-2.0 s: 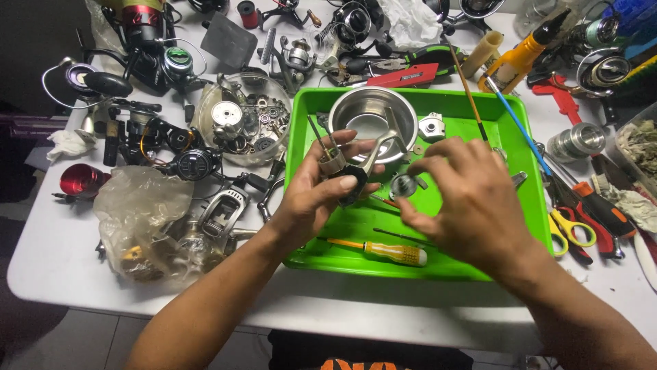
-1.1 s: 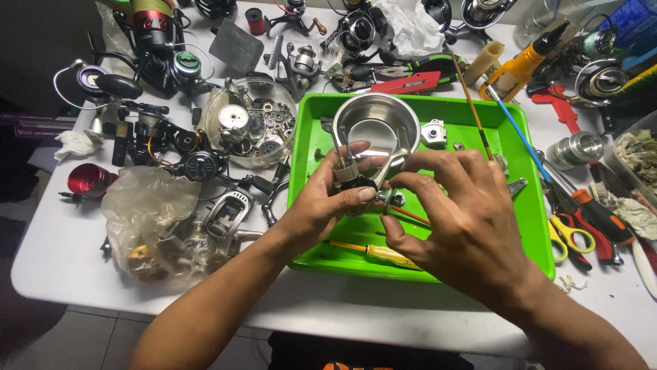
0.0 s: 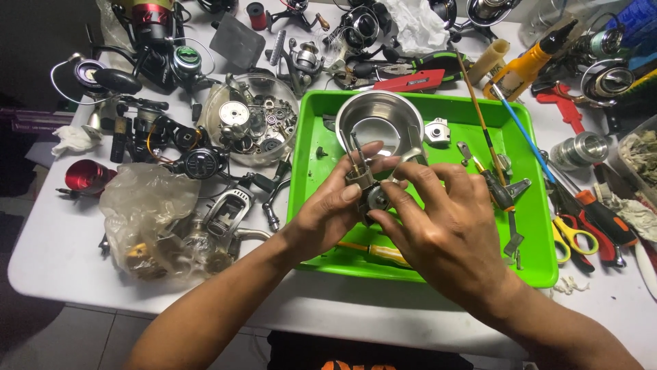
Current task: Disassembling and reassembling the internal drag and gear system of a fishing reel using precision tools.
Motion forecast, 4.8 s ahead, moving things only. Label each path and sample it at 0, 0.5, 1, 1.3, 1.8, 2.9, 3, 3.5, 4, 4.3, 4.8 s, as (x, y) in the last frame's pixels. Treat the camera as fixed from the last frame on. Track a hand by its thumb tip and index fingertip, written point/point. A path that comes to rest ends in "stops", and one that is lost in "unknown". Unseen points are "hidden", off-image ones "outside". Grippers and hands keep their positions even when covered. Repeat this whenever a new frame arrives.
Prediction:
silver fishing reel body with shaft and foot: (370, 191) (364, 192) (367, 196) (367, 202) (369, 211) (373, 215) (373, 215) (372, 216) (371, 229) (369, 236) (373, 201)
round gray drive gear: (378, 197) (373, 193) (372, 202) (372, 206) (372, 217) (375, 224) (377, 224) (375, 224) (370, 237) (364, 245) (370, 201)
left hand: (355, 190)/(380, 147) (343, 167)/(377, 147) (358, 190)/(384, 151) (370, 210)/(385, 152) (382, 222)/(397, 161) (388, 234)/(391, 150) (390, 236)/(392, 153) (386, 231)/(392, 153) (378, 242)/(393, 163) (382, 236)/(402, 185) (380, 209)/(377, 184)
right hand: (371, 208)/(389, 187) (386, 200)/(385, 182) (384, 204)/(388, 197) (374, 214)/(386, 194) (399, 176)/(385, 147) (396, 188)/(395, 191) (393, 188)/(397, 195) (392, 192)/(393, 197) (408, 200)/(393, 163) (400, 222)/(389, 212) (411, 193)/(411, 198)

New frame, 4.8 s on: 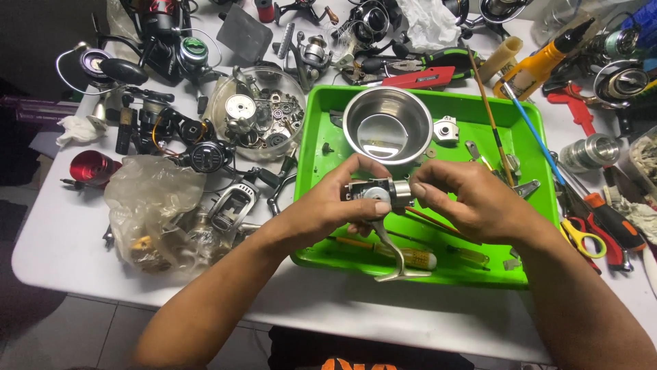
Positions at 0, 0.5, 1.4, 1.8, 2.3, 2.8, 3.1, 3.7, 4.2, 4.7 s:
silver fishing reel body with shaft and foot: (379, 198) (382, 207) (384, 210) stops
round gray drive gear: (376, 198) (378, 211) (382, 216) (382, 218) (384, 216) (389, 216) (389, 216) (389, 218) (389, 217) (386, 214)
left hand: (386, 207)/(383, 182) (390, 227)/(391, 191) (389, 229)/(394, 194) (389, 229)/(395, 196) (378, 179)/(395, 195) (381, 183)/(395, 194) (381, 183)/(394, 195) (383, 187)/(396, 196) (382, 186)/(394, 196) (375, 181)/(391, 184)
right hand: (417, 192)/(416, 197) (416, 201)/(429, 211) (420, 209)/(424, 210) (424, 208)/(427, 215) (422, 211)/(421, 207) (422, 197)/(439, 212) (422, 198)/(429, 212) (422, 195)/(434, 214) (422, 201)/(421, 208) (424, 196)/(412, 202)

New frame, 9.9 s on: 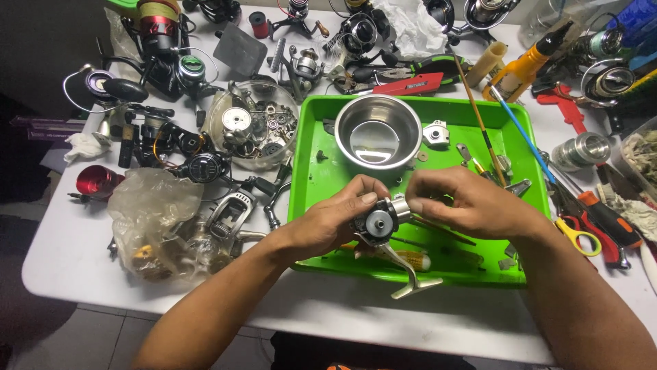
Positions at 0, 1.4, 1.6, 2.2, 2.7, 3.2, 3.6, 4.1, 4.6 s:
silver fishing reel body with shaft and foot: (381, 221) (380, 221) (379, 218) (324, 153) (315, 153) (321, 155) (318, 153) (300, 143) (355, 189)
round gray drive gear: (379, 223) (378, 223) (377, 219) (325, 155) (315, 151) (322, 155) (320, 154) (302, 143) (357, 191)
left hand: (370, 196)/(384, 196) (369, 198)/(383, 196) (367, 198)/(384, 188) (326, 152)/(320, 124) (320, 149)/(310, 128) (324, 151)/(317, 127) (275, 143)/(321, 112) (253, 133)/(299, 100) (348, 205)/(360, 145)
right hand: (413, 200)/(404, 210) (414, 201)/(403, 211) (416, 184)/(399, 182) (482, 137)/(490, 132) (559, 121)/(570, 116) (636, 187)/outside (487, 217)/(495, 212) (392, 201)/(379, 187) (387, 194)/(379, 208)

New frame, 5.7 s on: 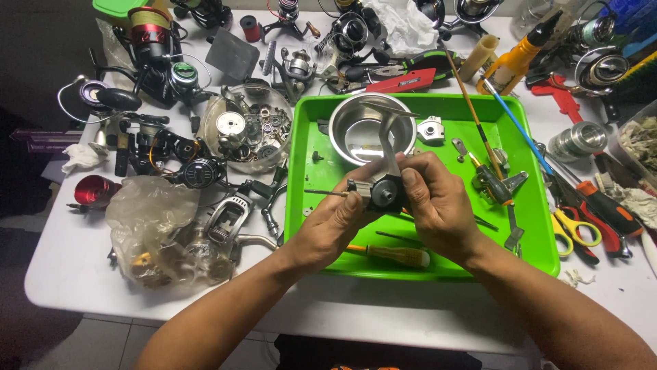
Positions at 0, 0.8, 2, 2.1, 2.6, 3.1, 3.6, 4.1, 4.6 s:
silver fishing reel body with shaft and foot: (382, 192) (377, 191) (295, 139) (296, 141) (346, 197) (375, 222) (373, 214) (356, 190) (340, 178)
round gray drive gear: (385, 192) (379, 193) (295, 138) (297, 140) (346, 197) (350, 196) (354, 195) (359, 193) (341, 175)
left hand: (360, 191)/(389, 154) (341, 183)/(383, 160) (256, 121)/(293, 104) (260, 123)/(297, 103) (331, 172)/(357, 160) (390, 238)/(387, 219) (378, 227)/(401, 206) (348, 181)/(368, 174) (312, 149)/(352, 156)
right hand: (408, 165)/(393, 172) (402, 183)/(393, 175) (429, 151)/(431, 165) (432, 154)/(431, 135) (456, 135)/(455, 141) (402, 206)/(399, 191) (414, 173)/(410, 154) (439, 148)/(440, 127) (425, 163)/(426, 146)

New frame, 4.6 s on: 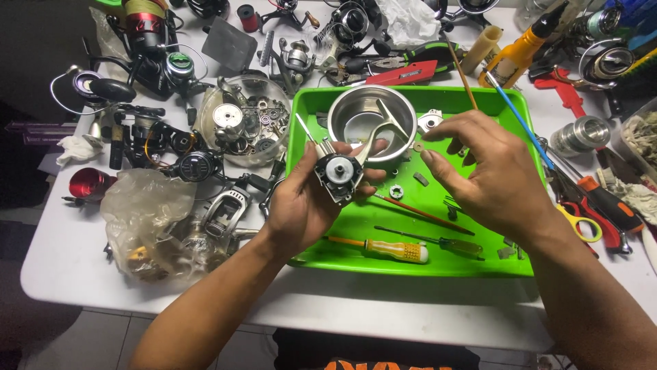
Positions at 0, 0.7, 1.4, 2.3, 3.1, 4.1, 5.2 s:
silver fishing reel body with shaft and foot: (339, 173) (358, 182) (361, 191) (346, 168) (339, 161) (355, 181) (356, 184)
round gray drive gear: (340, 170) (364, 187) hidden hidden hidden hidden hidden
small notched metal ring: (396, 191) (396, 191) (396, 191) (396, 191) (396, 191) (401, 178) (368, 190)
left hand: (311, 143)/(352, 150) (344, 186)/(373, 168) (381, 216)/(379, 181) (364, 191)/(359, 153) (359, 182)/(352, 146) (372, 207)/(367, 167) (372, 208)/(369, 170)
right hand: (425, 158)/(427, 141) (422, 156)/(426, 153) (451, 152)/(430, 117) (431, 169)/(427, 152) (409, 200)/(401, 176) (403, 193)/(407, 164) (373, 205)/(374, 181)

